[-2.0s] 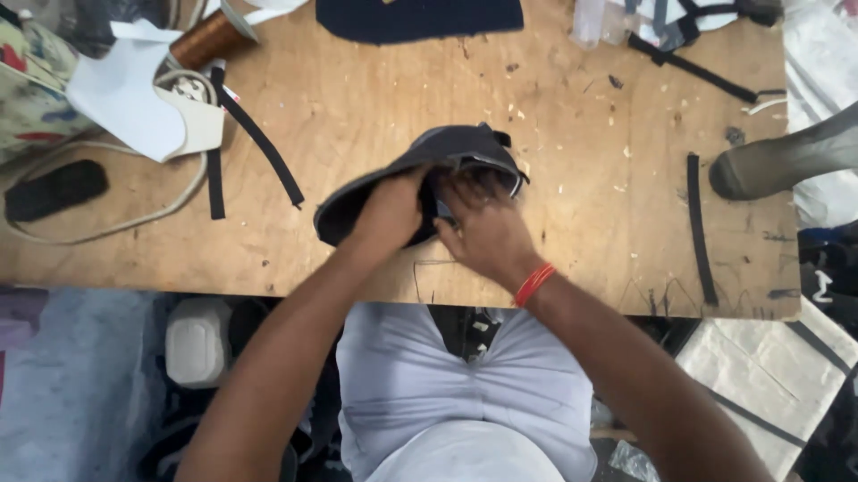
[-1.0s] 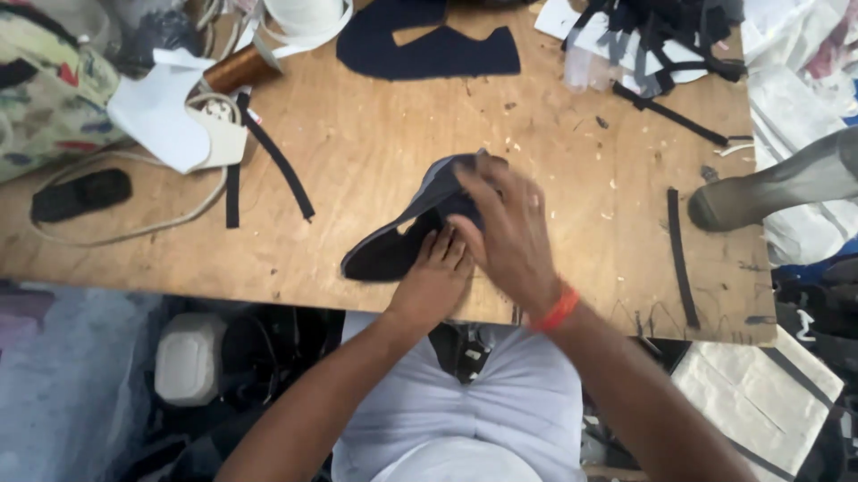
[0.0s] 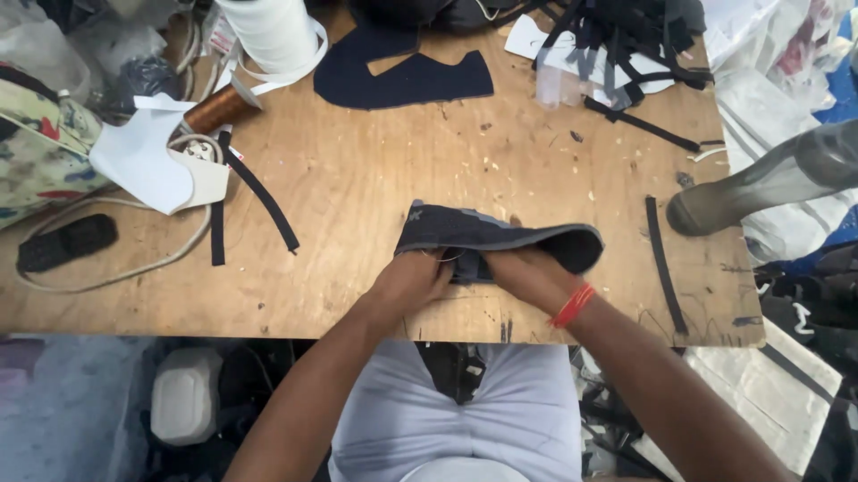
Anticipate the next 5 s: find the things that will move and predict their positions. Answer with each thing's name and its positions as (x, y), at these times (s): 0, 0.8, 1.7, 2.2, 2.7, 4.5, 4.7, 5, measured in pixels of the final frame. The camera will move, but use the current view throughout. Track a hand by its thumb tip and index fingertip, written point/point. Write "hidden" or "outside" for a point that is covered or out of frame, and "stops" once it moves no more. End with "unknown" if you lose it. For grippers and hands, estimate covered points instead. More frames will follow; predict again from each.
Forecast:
black and grey shoe upper: (493, 238) (488, 232) (479, 232) (471, 229) (466, 245) hidden hidden hidden
black and grey shoe upper: hidden hidden hidden hidden hidden outside (451, 70) (493, 309)
left hand: (449, 275)/(450, 244) (449, 248)/(445, 227) (443, 262)/(445, 250) unknown
right hand: (492, 254)/(467, 234) (483, 248)/(473, 224) (474, 241)/(466, 219) (477, 249)/(467, 223) (470, 294)/(456, 274) (536, 315)/(553, 291) (522, 275)/(573, 227) (546, 292)/(522, 249)

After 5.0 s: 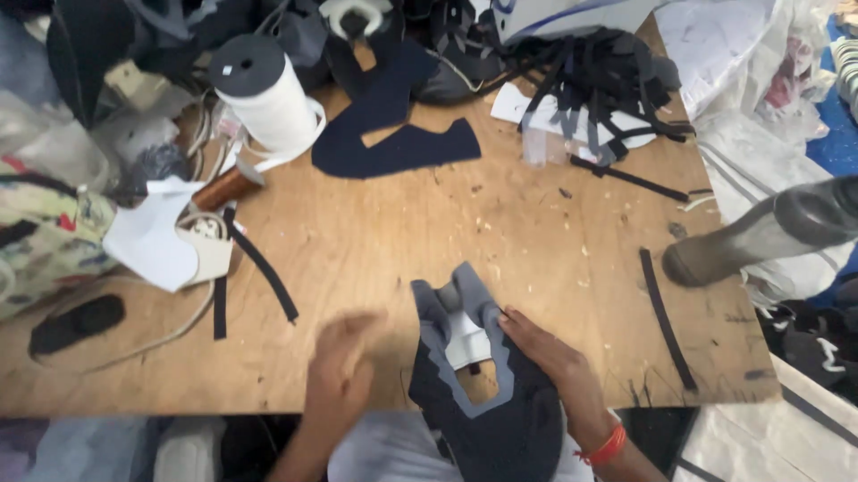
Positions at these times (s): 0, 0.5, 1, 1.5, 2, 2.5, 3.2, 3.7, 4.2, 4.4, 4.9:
black and grey shoe upper: (480, 382) (453, 362) (405, 273) (474, 262) (470, 272) (475, 246) (471, 296) (487, 277) (446, 259) (459, 296) (456, 278)
left hand: (363, 365)/(376, 319) (399, 226)/(393, 182) (442, 308)/(445, 275) (447, 296)/(453, 280) (471, 311)/(467, 288) (477, 310)/(467, 286) (481, 300)/(473, 280) (484, 312)/(484, 272) (432, 298)/(441, 272) (442, 345)/(456, 323) (449, 291)/(456, 289)
right hand: (532, 361)/(504, 318) (517, 360)/(461, 326) (479, 325)/(477, 314) (484, 297)/(479, 267) (488, 291)/(489, 286) (461, 255)/(464, 236) (465, 309)/(456, 278) (486, 308)/(479, 290) (477, 329)/(458, 289) (475, 323)/(469, 280) (472, 320)/(461, 288)

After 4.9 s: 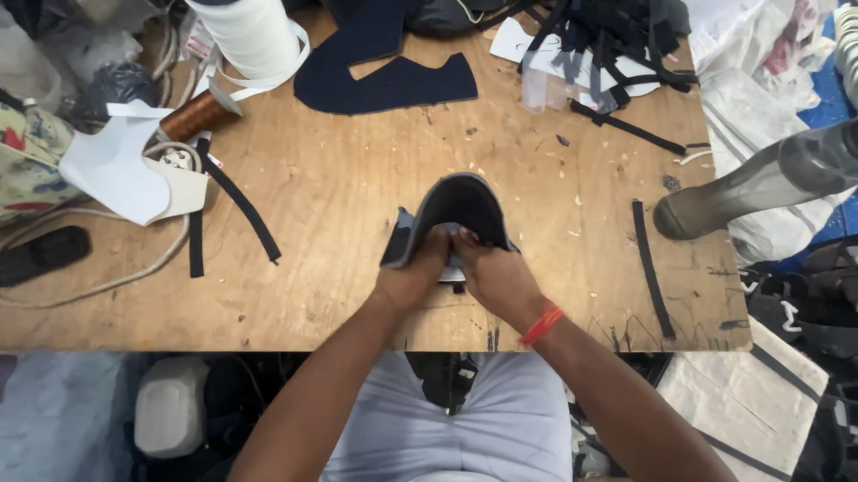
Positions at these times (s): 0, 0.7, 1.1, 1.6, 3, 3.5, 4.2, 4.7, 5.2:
black and grey shoe upper: (450, 221) (464, 245) (471, 218) (395, 232) (401, 222) (412, 247) (416, 264) (394, 235) (476, 235)
left hand: (443, 234)/(450, 233) (463, 293)/(466, 266) (451, 276)/(466, 255) (403, 242)/(408, 234) (429, 240)/(439, 232) (421, 262)/(427, 232) (425, 322)/(423, 299) (438, 263)/(405, 225) (428, 247)/(435, 238)
right hand: (466, 264)/(455, 232) (490, 264)/(474, 236) (473, 252)/(464, 237) (435, 271)/(434, 237) (447, 252)/(441, 240) (436, 288)/(449, 264) (416, 289)/(408, 273) (450, 271)/(445, 268) (469, 264)/(449, 235)

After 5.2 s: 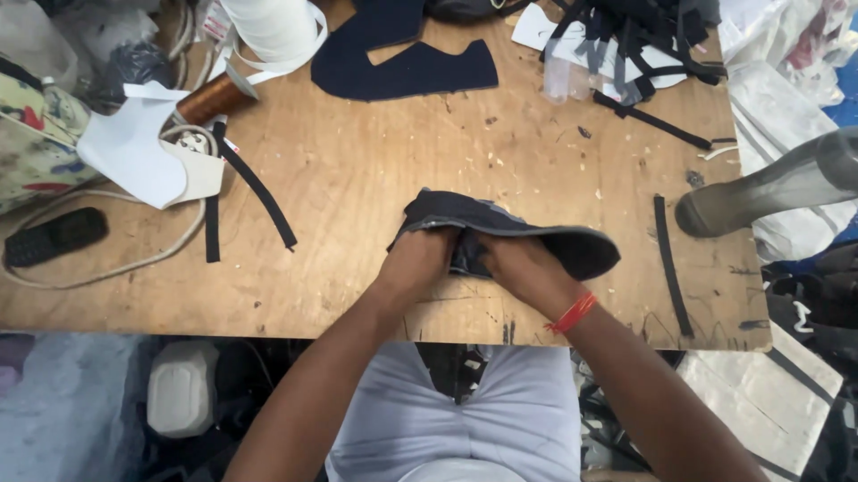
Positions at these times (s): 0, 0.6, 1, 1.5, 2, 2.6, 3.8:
black and grey shoe upper: (496, 230) (497, 232) (501, 231) (495, 225) (497, 226) (498, 242) (490, 247)
left hand: (446, 241)/(453, 232) (442, 244)/(446, 238) (456, 240)/(456, 227) (440, 260)/(444, 248) (445, 273)/(449, 256) (468, 290)/(456, 262) (484, 317)/(519, 275)
right hand: (487, 259)/(469, 229) (482, 238)/(476, 223) (479, 243)/(478, 216) (482, 234)/(474, 208) (488, 231)/(475, 211) (506, 255)/(489, 236) (455, 301)/(442, 277)

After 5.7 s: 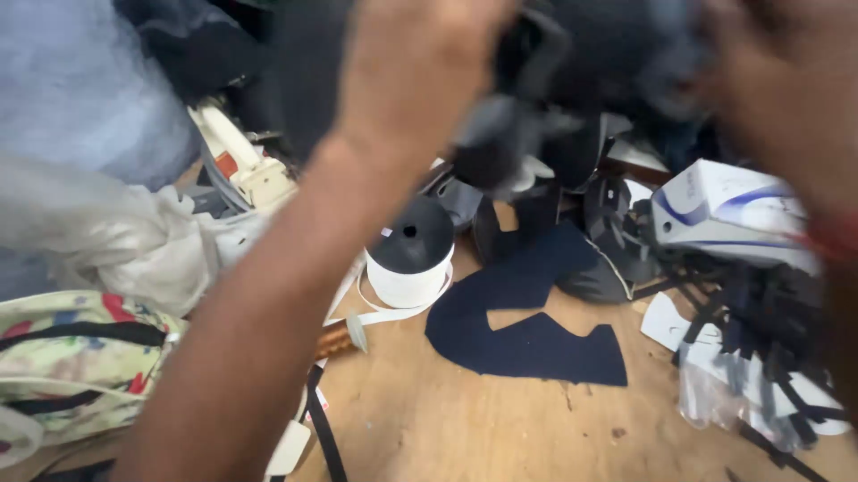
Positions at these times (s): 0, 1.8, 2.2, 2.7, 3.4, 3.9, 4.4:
black and grey shoe upper: (630, 47) outside outside outside outside outside outside
bunch of black and grey shoe uppers: (442, 80) outside hidden hidden hidden hidden hidden
black and grey shoe upper with white lining: hidden hidden hidden (838, 475) (838, 475) (838, 475) (679, 411)
left hand: (531, 30)/outside (488, 332)/(484, 319) outside outside outside outside outside
right hand: (717, 39)/(701, 38) outside outside outside outside outside outside

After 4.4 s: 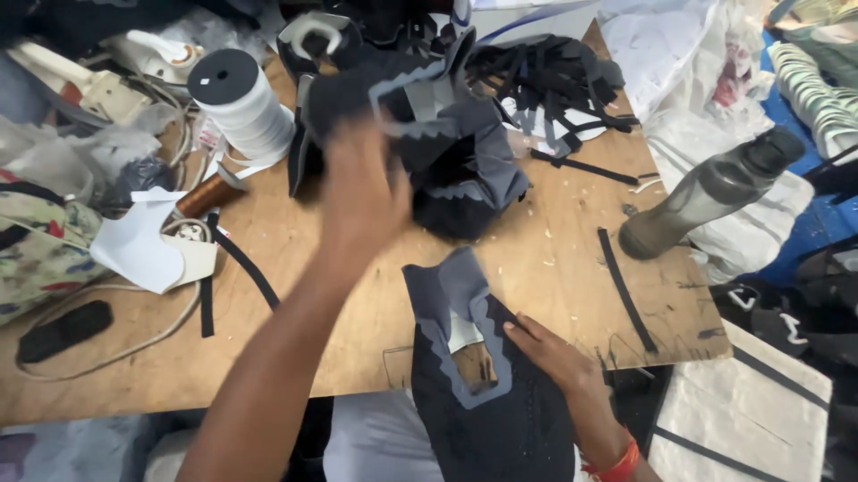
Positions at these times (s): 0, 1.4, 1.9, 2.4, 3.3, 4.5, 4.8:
black and grey shoe upper: (480, 375) (518, 369) (477, 344) (391, 276) (443, 276) (450, 262) (468, 284)
black and grey shoe upper with white lining: (395, 100) (367, 74) (352, 41) stops
left hand: (402, 172)/(390, 139) (316, 79)/(294, 43) (401, 200)/(389, 187) (427, 306)/(432, 277) (428, 314)/(428, 295) (453, 318)/(447, 295) (456, 315)/(454, 290)
right hand: (544, 347)/(514, 321) (572, 353)/(548, 329) (533, 327)/(503, 295) (481, 332)/(457, 307) (454, 297)/(455, 281) (453, 299)/(451, 292) (457, 304)/(449, 290)

